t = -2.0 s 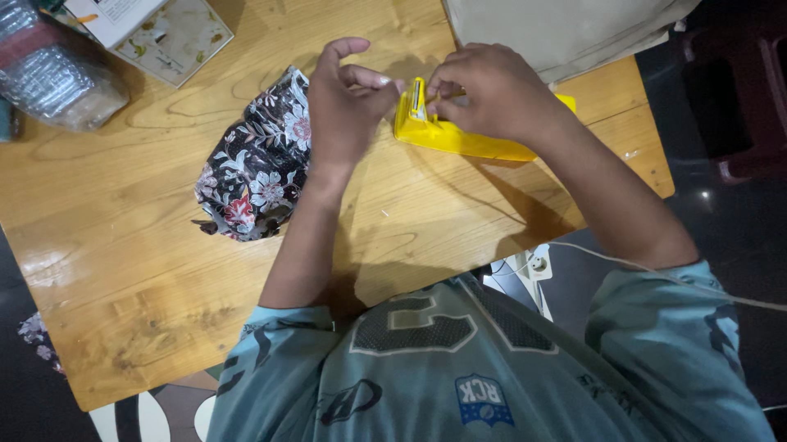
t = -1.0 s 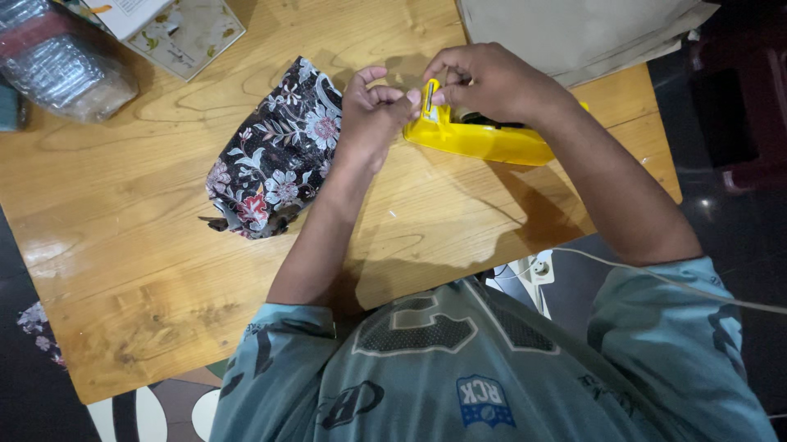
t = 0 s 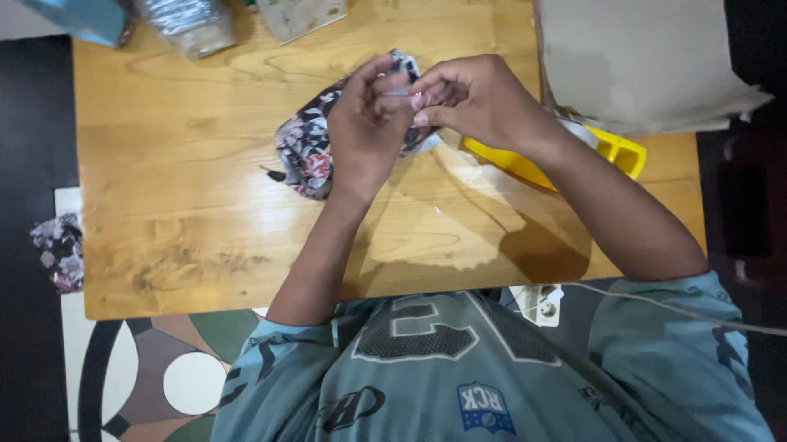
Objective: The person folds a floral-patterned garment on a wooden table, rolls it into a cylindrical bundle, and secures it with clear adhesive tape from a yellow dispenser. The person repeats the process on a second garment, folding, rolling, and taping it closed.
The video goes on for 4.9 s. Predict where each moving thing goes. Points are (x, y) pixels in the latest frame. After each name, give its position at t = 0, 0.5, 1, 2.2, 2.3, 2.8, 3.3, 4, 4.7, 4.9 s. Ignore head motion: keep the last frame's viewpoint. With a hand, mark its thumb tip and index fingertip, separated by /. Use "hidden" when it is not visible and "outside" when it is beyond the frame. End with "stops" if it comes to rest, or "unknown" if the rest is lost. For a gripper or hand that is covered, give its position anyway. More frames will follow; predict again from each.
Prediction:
black floral-patterned bundle: (332, 125) (332, 125) (332, 125) (358, 119) (355, 120) (354, 117) (362, 120) (358, 122) (355, 124) (346, 121)
piece of clear adhesive tape: (412, 96) (338, 107) (322, 128) (267, 158) (258, 159) (276, 195) (274, 175) (287, 173) (311, 153) (312, 151)
left hand: (417, 100)/(390, 56) (332, 107)/(310, 89) (318, 132)/(296, 107) (263, 157)/(252, 149) (254, 159)/(257, 153) (271, 199)/(274, 195) (268, 176)/(275, 175) (278, 174)/(284, 165) (305, 159)/(313, 148) (306, 154)/(315, 146)
right hand: (419, 117)/(413, 94) (361, 122)/(346, 105) (326, 138)/(330, 133) (363, 176)/(309, 102) (362, 174)/(310, 103) (354, 176)/(307, 101) (340, 195)/(277, 138) (369, 171)/(317, 136) (367, 166)/(327, 124) (367, 160)/(331, 117)

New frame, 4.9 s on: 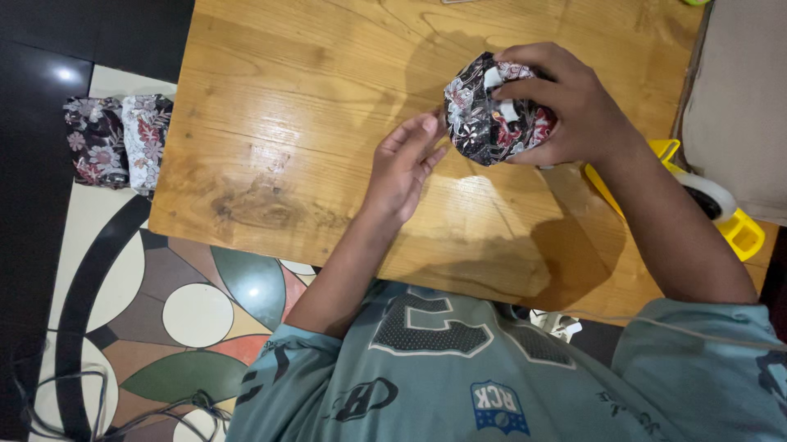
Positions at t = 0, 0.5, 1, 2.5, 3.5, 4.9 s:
black floral-patterned bundle: (502, 108) (499, 117) (491, 117) (507, 108) (534, 107) (537, 109)
piece of clear adhesive tape: (434, 122) (467, 122) (460, 121) (393, 111) (441, 106) (452, 111)
left hand: (431, 123)/(436, 118) (465, 120)/(442, 127) (459, 118)/(436, 125) (389, 110)/(389, 101) (438, 107)/(446, 105) (451, 107)/(457, 114)
right hand: (502, 153)/(500, 99) (499, 161)/(505, 109) (488, 167)/(509, 88) (490, 153)/(476, 112) (476, 127)/(478, 80) (467, 112)/(483, 111)

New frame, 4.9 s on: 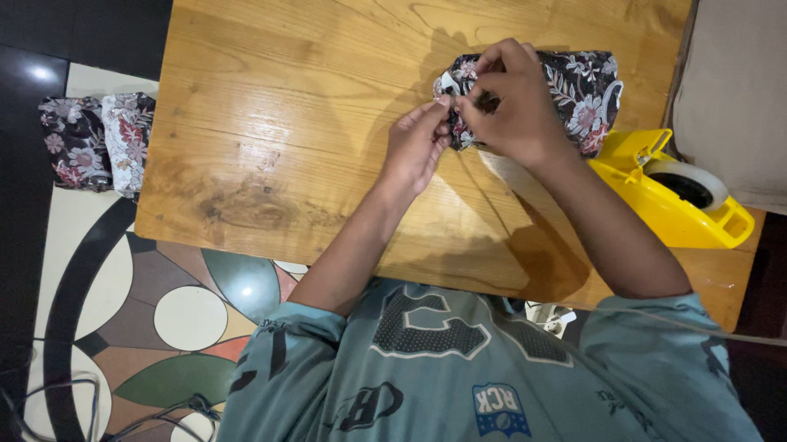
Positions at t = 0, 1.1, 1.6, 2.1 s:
piece of clear adhesive tape: (446, 102) (452, 113) (459, 119) (462, 118)
left hand: (445, 98)/(452, 106) (457, 113)/(428, 92) (462, 128)/(475, 51) (464, 127)/(475, 75)
right hand: (464, 105)/(480, 104) (459, 113)/(474, 85) (474, 114)/(484, 60) (476, 114)/(485, 66)

